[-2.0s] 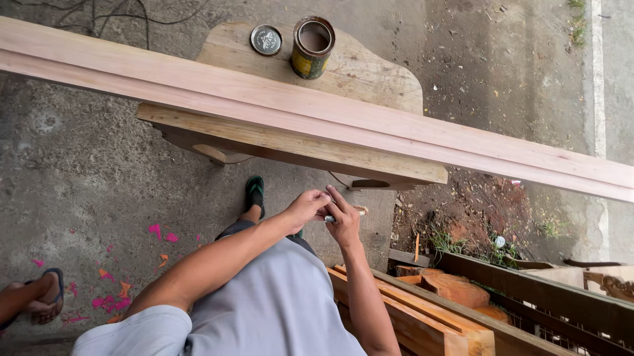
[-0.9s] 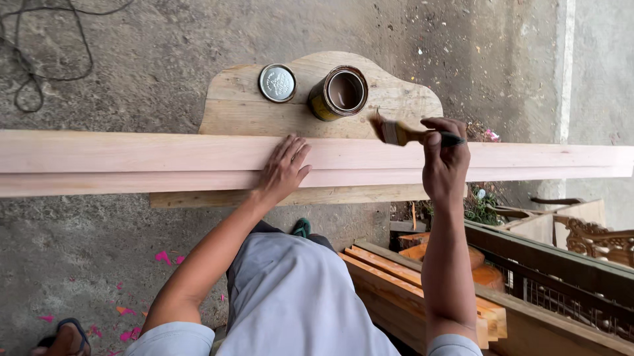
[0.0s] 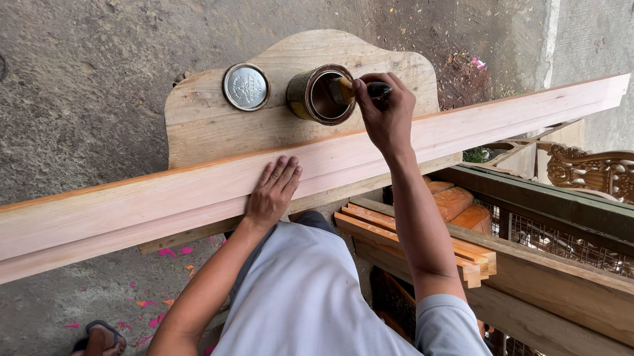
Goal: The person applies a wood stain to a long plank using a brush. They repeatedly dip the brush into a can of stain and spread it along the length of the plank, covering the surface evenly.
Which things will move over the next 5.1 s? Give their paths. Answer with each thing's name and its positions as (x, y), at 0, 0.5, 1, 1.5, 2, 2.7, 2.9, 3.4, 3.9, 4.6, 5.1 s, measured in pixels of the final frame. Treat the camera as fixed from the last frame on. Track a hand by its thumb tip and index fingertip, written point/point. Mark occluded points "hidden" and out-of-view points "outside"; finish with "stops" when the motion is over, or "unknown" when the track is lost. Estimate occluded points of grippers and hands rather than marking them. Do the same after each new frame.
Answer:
yellow-handled paintbrush: (357, 90) (358, 95) (372, 104) (376, 118) (458, 158) (518, 174) (539, 176) (559, 149) (577, 135) (583, 132) (584, 124)
left hand: (296, 183)/(300, 166) (296, 183)/(299, 166) (297, 182)/(300, 165) (294, 182)/(295, 166) (306, 190)/(308, 175) (410, 167)/(418, 159) (454, 157)/(462, 144) (473, 163)/(476, 146) (515, 154)/(517, 142) (522, 148)/(523, 140) (527, 147)/(533, 129)
right hand: (355, 81)/(358, 81) (359, 85)/(362, 85) (375, 87)/(379, 97) (379, 117)/(385, 119) (486, 162)/(468, 158) (536, 186)/(526, 177) (553, 189)/(544, 182) (573, 155)/(565, 152) (581, 139)/(577, 136) (585, 139)/(587, 134) (587, 131)/(587, 126)

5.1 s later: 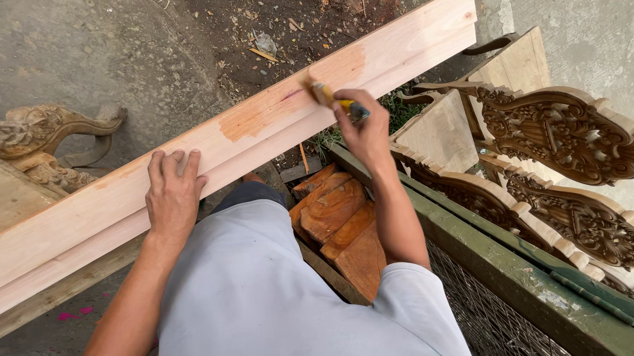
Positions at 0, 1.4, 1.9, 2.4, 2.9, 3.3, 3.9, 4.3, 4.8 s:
yellow-handled paintbrush: (331, 99) (429, 26) (444, 31) (459, 36) (342, 105) (329, 123) (336, 116) (379, 96) (380, 89)
left hand: (205, 180)/(197, 154) (204, 168)/(195, 145) (206, 170)/(197, 148) (207, 171)/(198, 147) (208, 174)/(199, 150) (210, 176)/(201, 152) (209, 174)/(200, 149) (208, 170)/(200, 145) (205, 165)/(197, 141)
right hand: (338, 110)/(340, 101) (438, 23)/(441, 22) outside/(498, 2) (465, 34)/(464, 34) (349, 116)/(351, 108) (333, 122)/(335, 120) (345, 117)/(349, 113) (384, 93)/(386, 92) (391, 78)/(394, 78)

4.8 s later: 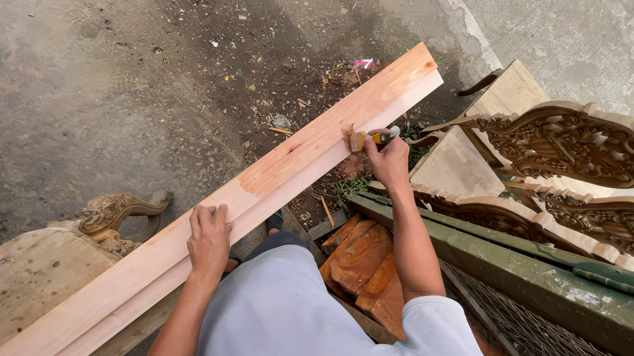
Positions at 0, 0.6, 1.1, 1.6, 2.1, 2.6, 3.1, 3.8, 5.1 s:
yellow-handled paintbrush: (366, 140) (405, 98) (432, 84) (425, 89) (437, 115) (358, 171) (343, 164) (241, 218) outside
left hand: (231, 225)/(224, 206) (230, 230)/(222, 211) (229, 236)/(221, 218) (230, 236)/(223, 218) (230, 238)/(223, 220) (229, 243)/(223, 226) (225, 246)/(217, 223) (203, 292)/(176, 272) outside
right hand: (373, 131)/(376, 130) (412, 93)/(413, 93) (435, 86)/(436, 88) (431, 90)/(435, 88) (450, 112)/(447, 110) (368, 176)/(367, 171) (349, 166)/(348, 162) (245, 223)/(246, 215) outside

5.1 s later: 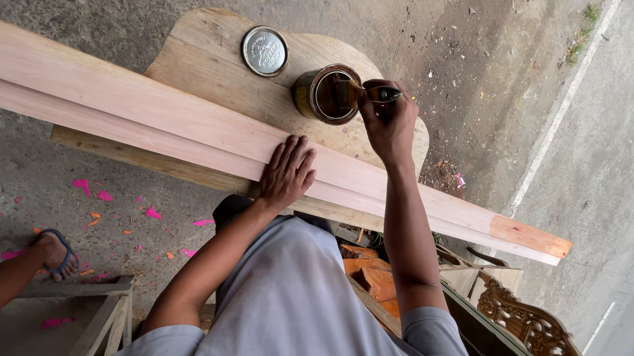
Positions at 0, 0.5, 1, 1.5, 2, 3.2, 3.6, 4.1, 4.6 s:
yellow-handled paintbrush: (361, 94) (370, 86) (416, 135) (468, 221) (480, 225) (295, 141) (342, 148) (427, 176) (512, 214)
left hand: (315, 171)/(312, 148) (319, 167)/(317, 143) (328, 168)/(328, 145) (341, 176)/(347, 147) (321, 174)/(326, 143) (254, 137)/(262, 90) (251, 134)/(258, 88) (254, 130)/(261, 99) (354, 195)/(364, 167)
right hand: (359, 92)/(365, 86) (363, 84)/(368, 80) (425, 135)/(424, 132) (474, 225)/(473, 222) (485, 229)/(486, 226) (287, 155)/(297, 148) (339, 151)/(348, 146) (423, 172)/(426, 170) (518, 212)/(517, 210)

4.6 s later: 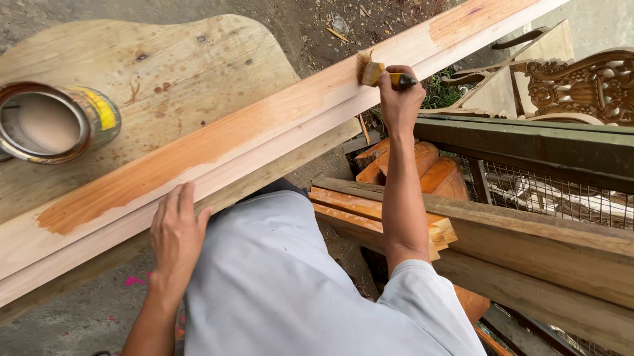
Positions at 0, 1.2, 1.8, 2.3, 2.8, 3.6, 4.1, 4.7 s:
yellow-handled paintbrush: (379, 75) (410, 60) (441, 71) (429, 76) (342, 102) (392, 79) (485, 29) (498, 30)
left hand: (210, 209)/(188, 182) (251, 160)/(246, 165) (247, 160)/(245, 164) (248, 164)/(248, 163) (246, 174)/(248, 150) (256, 165)/(242, 153) (263, 163)/(251, 156) (280, 160)/(258, 146)
right hand: (381, 69)/(381, 66) (430, 53)/(429, 50) (453, 59)/(451, 62) (431, 73)/(432, 71) (347, 99)/(349, 94) (394, 72)/(393, 76) (486, 19)/(485, 24) (507, 21)/(503, 24)

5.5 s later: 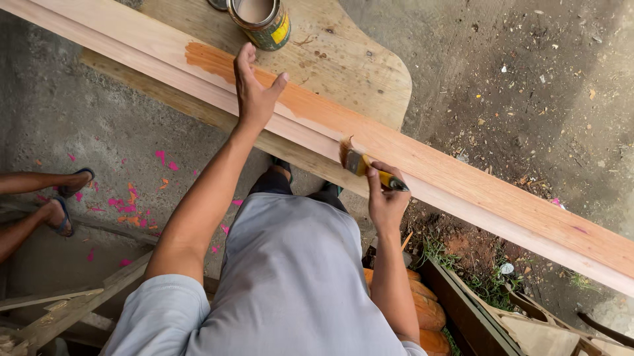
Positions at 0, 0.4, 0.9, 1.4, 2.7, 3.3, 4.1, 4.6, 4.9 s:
yellow-handled paintbrush: (367, 167) (403, 159) (355, 172) (334, 161) (94, 84) (94, 84) (128, 104) (208, 95) (264, 119)
open can of wood stain: (261, 20) (275, 21) (306, 30) (233, 4) (197, 110) (192, 113) (177, 99) (95, 53) (91, 40)
left hand: (285, 76)/(248, 43) (264, 47)/outside (285, 38)/outside (215, 23)/outside (143, 117)/(108, 51) (137, 120)/(98, 51) (129, 112)/(85, 39) (79, 64)/(41, 7) (65, 49)/outside
right hand: (371, 168)/(372, 163) (412, 162)/(417, 158) (357, 178)/(365, 176) (342, 167)/(348, 162) (95, 86)/(99, 77) (94, 86)/(96, 76) (128, 106)/(140, 102) (210, 99)/(221, 99) (262, 118)/(271, 119)

